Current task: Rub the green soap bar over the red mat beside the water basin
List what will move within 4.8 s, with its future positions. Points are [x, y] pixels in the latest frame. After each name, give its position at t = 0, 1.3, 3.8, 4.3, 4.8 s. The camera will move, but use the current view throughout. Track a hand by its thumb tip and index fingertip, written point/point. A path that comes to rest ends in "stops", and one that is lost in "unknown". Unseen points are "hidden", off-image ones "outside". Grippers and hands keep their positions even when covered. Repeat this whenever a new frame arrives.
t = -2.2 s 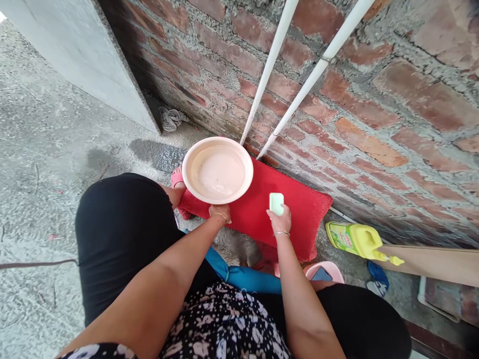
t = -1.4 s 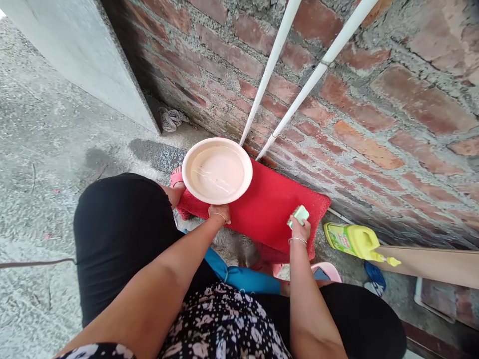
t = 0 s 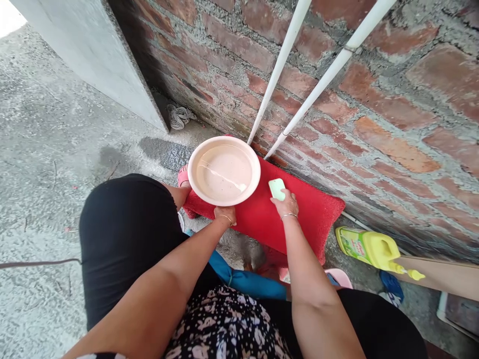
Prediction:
green soap bar: [278, 189] [328, 224] [273, 178] [336, 219] [262, 198]
right hand: [273, 199]/[282, 191] [314, 216]/[322, 218] [270, 188]/[277, 179] [325, 217]/[335, 220] [259, 208]/[266, 200]

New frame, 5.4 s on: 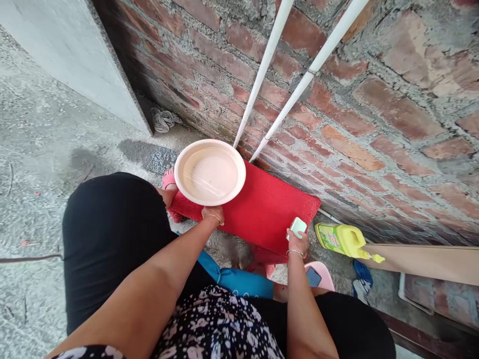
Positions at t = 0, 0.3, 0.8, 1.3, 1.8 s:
green soap bar: [297, 228] [251, 203] [297, 234] [243, 219] [286, 238]
left hand: [223, 225]/[219, 216] [223, 226]/[219, 214] [223, 225]/[219, 215] [221, 225]/[220, 210] [229, 225]/[232, 216]
right hand: [287, 228]/[296, 231] [247, 213]/[254, 206] [288, 235]/[296, 235] [242, 230]/[248, 221] [277, 241]/[286, 240]

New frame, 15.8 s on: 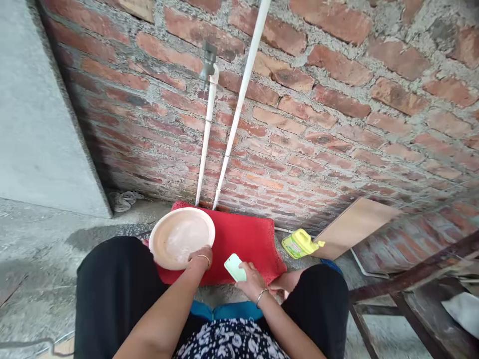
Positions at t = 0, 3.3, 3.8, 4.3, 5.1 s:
green soap bar: [235, 267] hidden hidden [231, 250] [267, 255]

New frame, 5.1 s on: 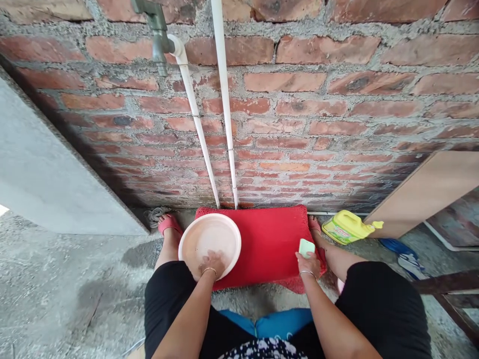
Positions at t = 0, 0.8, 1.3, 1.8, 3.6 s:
green soap bar: [306, 248] [306, 246] [280, 241] [256, 242] [305, 242]
right hand: [297, 251]/[307, 253] [296, 248]/[306, 250] [276, 251]/[282, 246] [259, 252]/[261, 244] [296, 242]/[302, 244]

